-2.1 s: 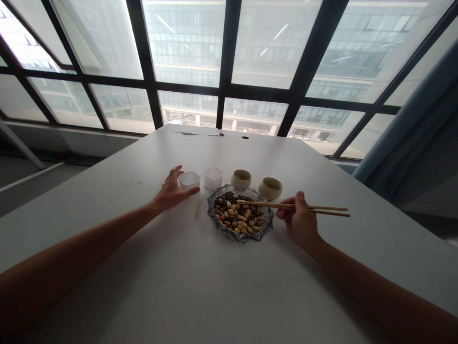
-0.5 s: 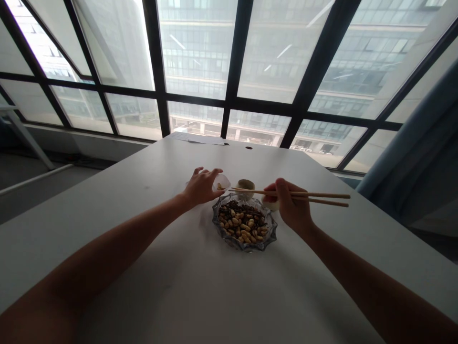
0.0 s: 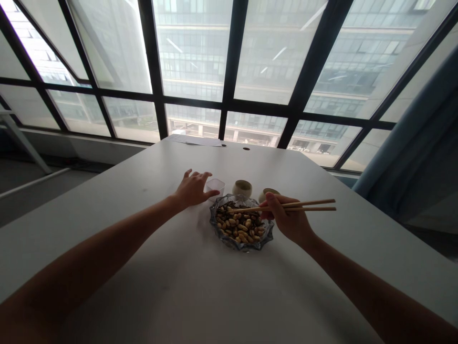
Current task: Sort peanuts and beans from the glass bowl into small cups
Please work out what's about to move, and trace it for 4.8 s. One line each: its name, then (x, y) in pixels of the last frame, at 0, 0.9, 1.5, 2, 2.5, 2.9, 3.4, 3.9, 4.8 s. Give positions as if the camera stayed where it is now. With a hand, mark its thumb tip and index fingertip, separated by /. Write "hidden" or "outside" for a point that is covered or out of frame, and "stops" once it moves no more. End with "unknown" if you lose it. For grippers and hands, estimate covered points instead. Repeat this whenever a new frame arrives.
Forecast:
pair of wooden chopsticks: (283, 207) (296, 220) (287, 259) (294, 244) (302, 224) (262, 191) (271, 179) (278, 188) (287, 201)
left hand: (219, 192)/(212, 176) (199, 195)/(187, 181) unknown
right hand: (266, 193)/(261, 207) (297, 204)/(283, 214) (276, 264)/(260, 245) (287, 232)/(272, 231) (297, 206)/(279, 214) (252, 177)/(243, 186) (263, 164)/(254, 177) (287, 181)/(283, 185) (266, 210)/(267, 193)

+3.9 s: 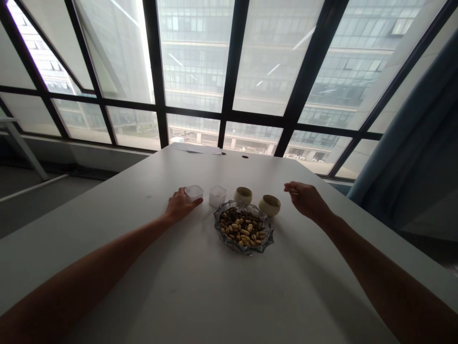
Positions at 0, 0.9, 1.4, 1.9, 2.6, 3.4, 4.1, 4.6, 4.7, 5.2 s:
pair of wooden chopsticks: (277, 194) (286, 207) (286, 207) (287, 206) (309, 193) (278, 205) (285, 198) (299, 191) (303, 190) (303, 192)
translucent plastic cup: (218, 197) (218, 197) (218, 197) (224, 188) (223, 194) stops
left hand: (201, 199)/(187, 190) (202, 200)/(188, 189) (221, 196)/(215, 179) (223, 197)/(228, 179) (210, 192)/(206, 179) (199, 203)/(191, 186) (200, 204)/(193, 186) (214, 192)/(204, 173) (231, 193)/(223, 175) (247, 200)/(249, 178)
right hand: (285, 188)/(282, 192) (267, 216)/(266, 200) (266, 215)/(268, 199) (266, 212)/(271, 204) (291, 177)/(282, 197) (260, 198)/(264, 209) (275, 187)/(274, 198) (289, 180)/(286, 191) (292, 179)/(289, 190) (294, 181)/(289, 192)

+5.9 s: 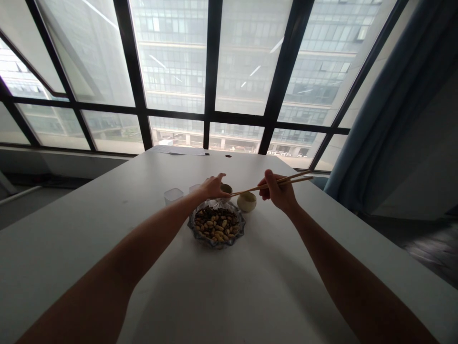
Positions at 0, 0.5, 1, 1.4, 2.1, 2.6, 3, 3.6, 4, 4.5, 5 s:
pair of wooden chopsticks: (272, 184) (256, 196) (262, 189) (256, 192) (247, 200) (244, 202) (249, 196) (257, 192) (257, 190) (215, 193) (221, 188)
left hand: (230, 196)/(226, 174) (226, 190)/(220, 179) (193, 193)/(190, 183) (184, 199)/(176, 185) (183, 200)/(170, 188) (184, 200)/(171, 190) (184, 201)/(172, 189) (181, 204)/(177, 188) stops
right hand: (264, 171)/(259, 187) (239, 192)/(244, 203) (252, 177)/(250, 191) (249, 183)/(248, 191) (233, 192)/(236, 205) (232, 194)/(236, 207) (239, 185)/(240, 198) (253, 176)/(251, 190) (255, 174)/(252, 189) (204, 184)/(205, 195) (216, 178)/(214, 189)

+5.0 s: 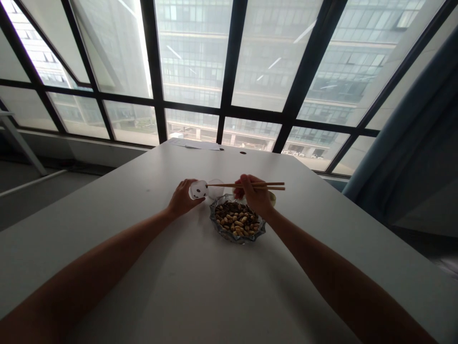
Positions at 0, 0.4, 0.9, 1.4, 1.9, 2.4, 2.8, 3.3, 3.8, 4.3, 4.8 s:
pair of wooden chopsticks: (245, 185) (234, 191) (272, 191) (273, 192) (276, 192) (269, 195) (275, 189) (258, 197) (236, 194) (263, 196) (271, 190)
left hand: (203, 198)/(198, 182) (206, 197)/(198, 183) (205, 196)/(197, 184) (202, 194)/(191, 178) (202, 193)/(193, 179) (202, 193)/(193, 179) (199, 194)/(194, 178) (201, 195)/(196, 179) (203, 196)/(198, 180) (201, 193)/(192, 180) (199, 191)/(192, 173)
right hand: (242, 175)/(237, 186) (221, 188)/(225, 194) (266, 175)/(262, 193) (262, 182)/(260, 196) (263, 181)/(261, 197) (257, 186)/(257, 199) (273, 174)/(267, 189) (252, 185)/(245, 194) (226, 187)/(227, 196) (252, 187)/(251, 200) (268, 173)/(263, 191)

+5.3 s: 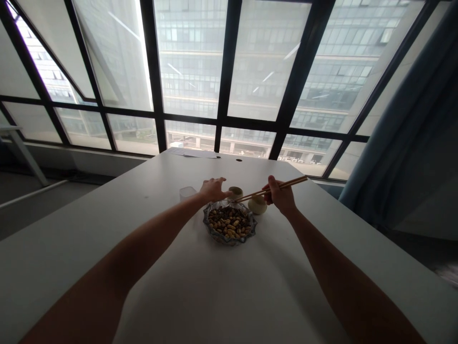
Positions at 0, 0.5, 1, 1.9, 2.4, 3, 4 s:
pair of wooden chopsticks: (270, 190) (291, 184) (272, 187) (258, 195) (253, 200) (253, 197) (260, 195)
left hand: (232, 194)/(226, 181) (238, 200)/(237, 185) (244, 198)/(240, 181) (225, 186)/(221, 179) (198, 203)/(196, 189) (196, 199)/(190, 187) (192, 201)/(188, 184)
right hand: (267, 174)/(264, 190) (283, 169)/(277, 183) (262, 178)/(264, 191) (246, 187)/(249, 201) (240, 190)/(244, 207) (242, 189)/(245, 202) (251, 179)/(251, 198)

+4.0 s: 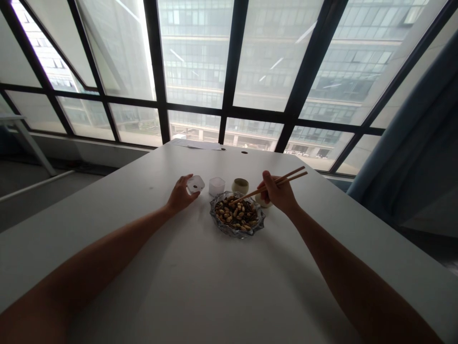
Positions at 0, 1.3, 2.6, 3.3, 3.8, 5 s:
pair of wooden chopsticks: (270, 186) (289, 178) (273, 186) (275, 182) (276, 182) (298, 175)
green ceramic cup: (240, 186) (240, 186) (240, 186) (240, 186) (240, 186) (249, 181)
left hand: (198, 191)/(193, 175) (218, 186)/(222, 168) (212, 181)/(207, 171) (200, 191)/(196, 175) (198, 189)/(192, 175) (247, 190)/(251, 173)
right hand: (262, 169)/(260, 189) (291, 156)/(279, 178) (263, 173)/(259, 190) (270, 164)/(266, 182) (275, 161)/(268, 181) (290, 159)/(281, 175)

